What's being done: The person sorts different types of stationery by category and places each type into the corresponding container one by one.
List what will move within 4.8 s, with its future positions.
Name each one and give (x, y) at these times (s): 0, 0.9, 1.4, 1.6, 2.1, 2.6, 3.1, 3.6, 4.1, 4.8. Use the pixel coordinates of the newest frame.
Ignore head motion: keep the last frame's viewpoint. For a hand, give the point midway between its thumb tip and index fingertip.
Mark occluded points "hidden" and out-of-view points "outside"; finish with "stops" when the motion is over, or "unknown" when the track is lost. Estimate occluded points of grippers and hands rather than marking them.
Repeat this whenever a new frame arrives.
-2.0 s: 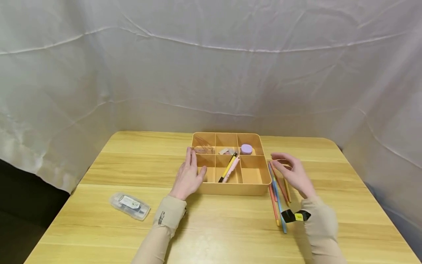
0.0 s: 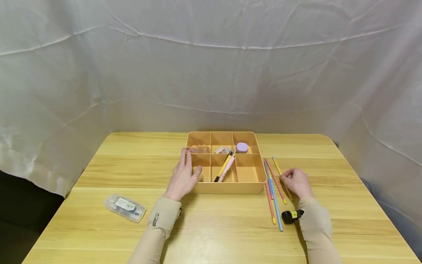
yellow pencil with blue end: (282, 178) (284, 181) (288, 180) (289, 178) (294, 172) (296, 161) (278, 161) (262, 167) stops
right hand: (284, 178) (283, 181) (286, 178) (289, 176) (296, 167) (298, 158) (278, 158) (267, 161) (269, 161) (274, 176)

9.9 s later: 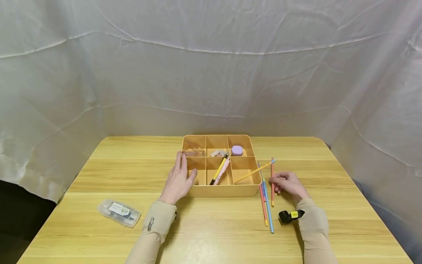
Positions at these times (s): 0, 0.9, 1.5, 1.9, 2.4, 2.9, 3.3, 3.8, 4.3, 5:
red pencil with yellow end: (272, 182) (274, 180) (275, 177) (281, 165) (287, 157) (287, 156) (286, 156) (284, 156) (281, 158) (278, 161)
right hand: (269, 181) (271, 178) (272, 176) (279, 165) (284, 156) stops

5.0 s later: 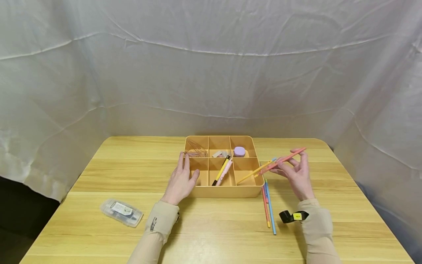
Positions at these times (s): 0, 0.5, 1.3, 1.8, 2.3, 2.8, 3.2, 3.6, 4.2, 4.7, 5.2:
red pencil with yellow end: (280, 162) (272, 167) (259, 173) stops
right hand: (286, 156) (276, 164) (276, 165) (269, 181) stops

